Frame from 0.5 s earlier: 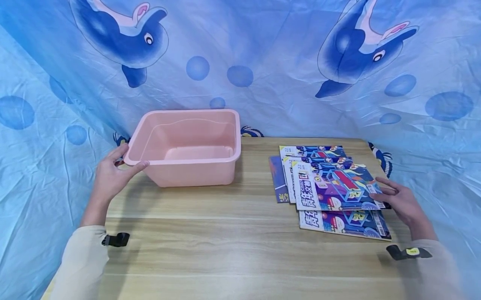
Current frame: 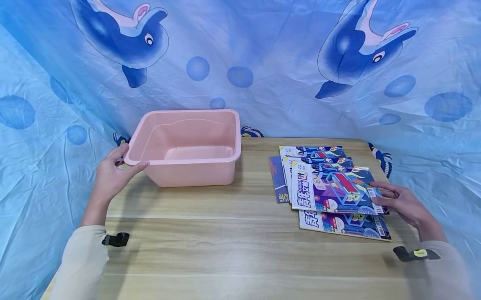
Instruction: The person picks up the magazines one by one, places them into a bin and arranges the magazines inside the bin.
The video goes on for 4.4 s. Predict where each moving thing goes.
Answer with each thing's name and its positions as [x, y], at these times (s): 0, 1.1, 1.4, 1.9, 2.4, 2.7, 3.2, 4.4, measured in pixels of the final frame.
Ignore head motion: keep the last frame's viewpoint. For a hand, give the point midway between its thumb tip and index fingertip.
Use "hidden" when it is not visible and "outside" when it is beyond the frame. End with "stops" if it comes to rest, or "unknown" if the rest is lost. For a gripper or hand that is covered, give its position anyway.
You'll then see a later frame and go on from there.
colorful purple-blue magazine: [336, 187] [336, 167] [330, 150] [326, 145] [325, 145] [325, 145] [297, 148] [256, 153]
left hand: [129, 153] [128, 152] [128, 151] [157, 167] [185, 178] [202, 180] stops
right hand: [368, 191] [376, 169] [373, 156] [370, 148] [370, 145] [368, 145] [333, 145] [277, 147]

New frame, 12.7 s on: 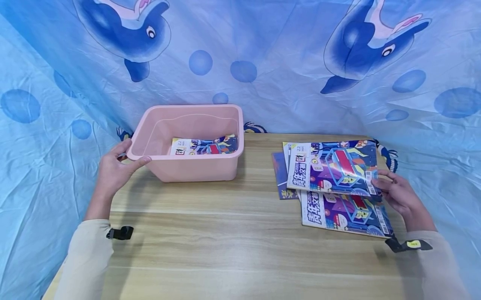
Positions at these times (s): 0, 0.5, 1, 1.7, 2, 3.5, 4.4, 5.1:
colorful purple-blue magazine: [333, 167] [331, 157] [328, 141] [302, 120] [292, 115] [223, 109] [199, 116] [190, 124]
right hand: [372, 176] [371, 168] [369, 153] [343, 135] [333, 129] [263, 115] [232, 116] [214, 121]

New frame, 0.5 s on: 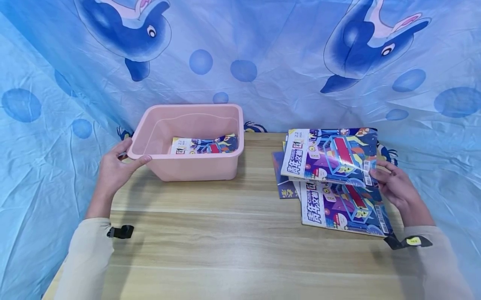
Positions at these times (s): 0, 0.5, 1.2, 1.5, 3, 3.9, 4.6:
colorful purple-blue magazine: [331, 156] [328, 140] [302, 119] [292, 114] [223, 108] [200, 115] [190, 123]
right hand: [371, 167] [369, 152] [343, 134] [333, 128] [264, 115] [232, 116] [214, 121]

